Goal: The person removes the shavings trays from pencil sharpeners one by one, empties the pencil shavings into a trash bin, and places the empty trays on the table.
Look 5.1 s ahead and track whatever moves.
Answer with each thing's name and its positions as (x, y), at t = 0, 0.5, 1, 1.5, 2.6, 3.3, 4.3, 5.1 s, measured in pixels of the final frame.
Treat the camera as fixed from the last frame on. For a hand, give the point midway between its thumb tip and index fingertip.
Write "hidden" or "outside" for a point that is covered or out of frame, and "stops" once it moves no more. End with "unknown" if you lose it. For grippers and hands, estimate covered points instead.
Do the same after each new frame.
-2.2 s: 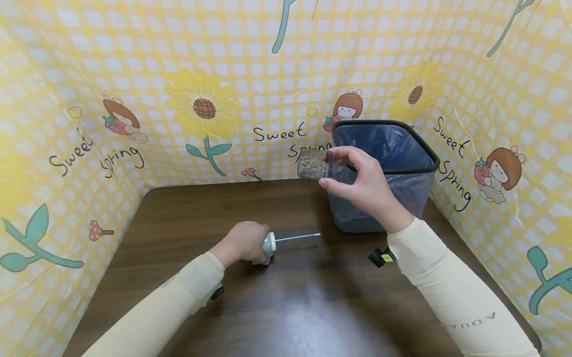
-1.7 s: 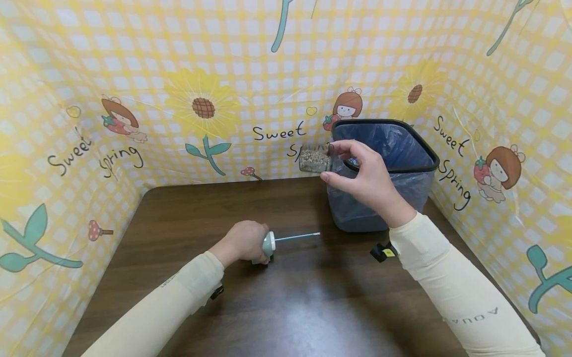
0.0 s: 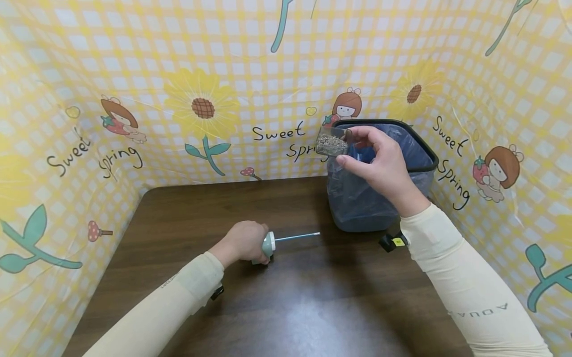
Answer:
clear gray plastic shavings tray: (333, 141) (336, 139) (340, 136) (346, 135) (355, 132) (361, 131) (370, 130) (377, 129)
right hand: (333, 146) (336, 144) (340, 142) (344, 140) (353, 137) (360, 136) (369, 134) (375, 133)

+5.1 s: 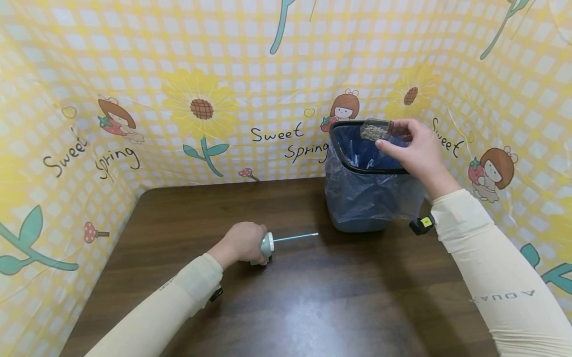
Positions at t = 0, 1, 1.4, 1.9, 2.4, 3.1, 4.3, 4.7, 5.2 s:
clear gray plastic shavings tray: (375, 130) (377, 132) (377, 135) (377, 138) (380, 140) stops

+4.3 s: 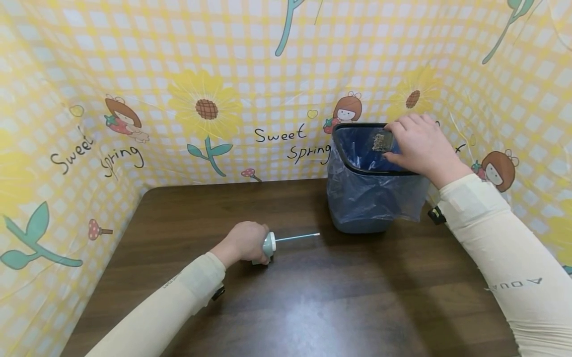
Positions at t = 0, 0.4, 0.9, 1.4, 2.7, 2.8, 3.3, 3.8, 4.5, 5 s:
right hand: (374, 144) (376, 143) (379, 143) (378, 141) (377, 141) (378, 141) (381, 144) (382, 145) (383, 142) (383, 135)

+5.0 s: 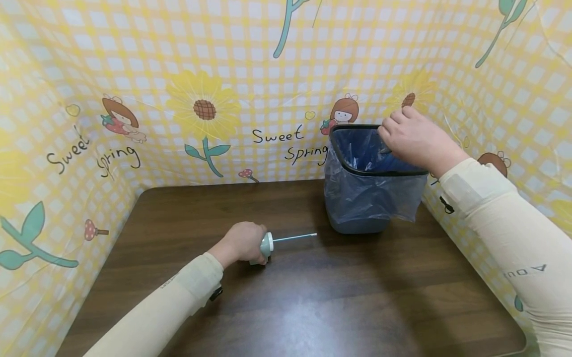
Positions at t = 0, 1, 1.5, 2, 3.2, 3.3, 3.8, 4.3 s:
right hand: (379, 137) (375, 133) (372, 133) (371, 136) (370, 137) (369, 138) (371, 135) (367, 140)

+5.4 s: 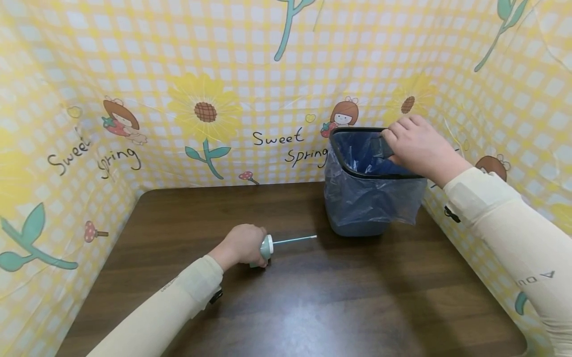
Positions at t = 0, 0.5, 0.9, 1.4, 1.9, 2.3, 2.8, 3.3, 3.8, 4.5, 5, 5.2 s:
clear gray plastic shavings tray: (387, 147) (386, 144) (383, 143) (380, 142) (377, 141) (377, 139) (376, 140) (375, 139) (374, 138) (374, 136) (370, 135) (368, 135)
right hand: (377, 148) (375, 145) (372, 145) (371, 145) (371, 143) (372, 142) (370, 143) (372, 142) (371, 141) (371, 137) (366, 137) (364, 137)

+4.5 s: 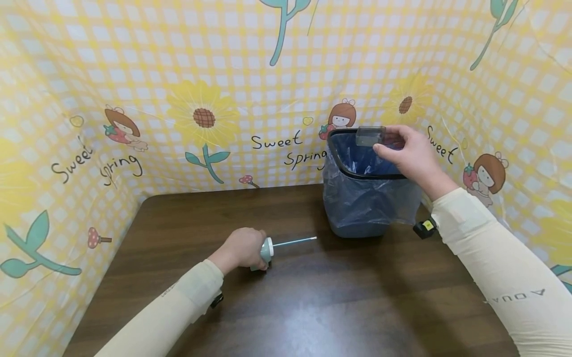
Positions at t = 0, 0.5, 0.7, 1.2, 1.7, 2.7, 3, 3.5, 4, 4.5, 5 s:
clear gray plastic shavings tray: (370, 137) (365, 136) (363, 136) (353, 138) (344, 143) (332, 150) (327, 153) (319, 159) (314, 165) (310, 173) (307, 178)
right hand: (367, 138) (362, 138) (360, 138) (351, 141) (343, 147) (329, 152) (326, 155) (319, 161) (315, 166) (310, 174) (307, 180)

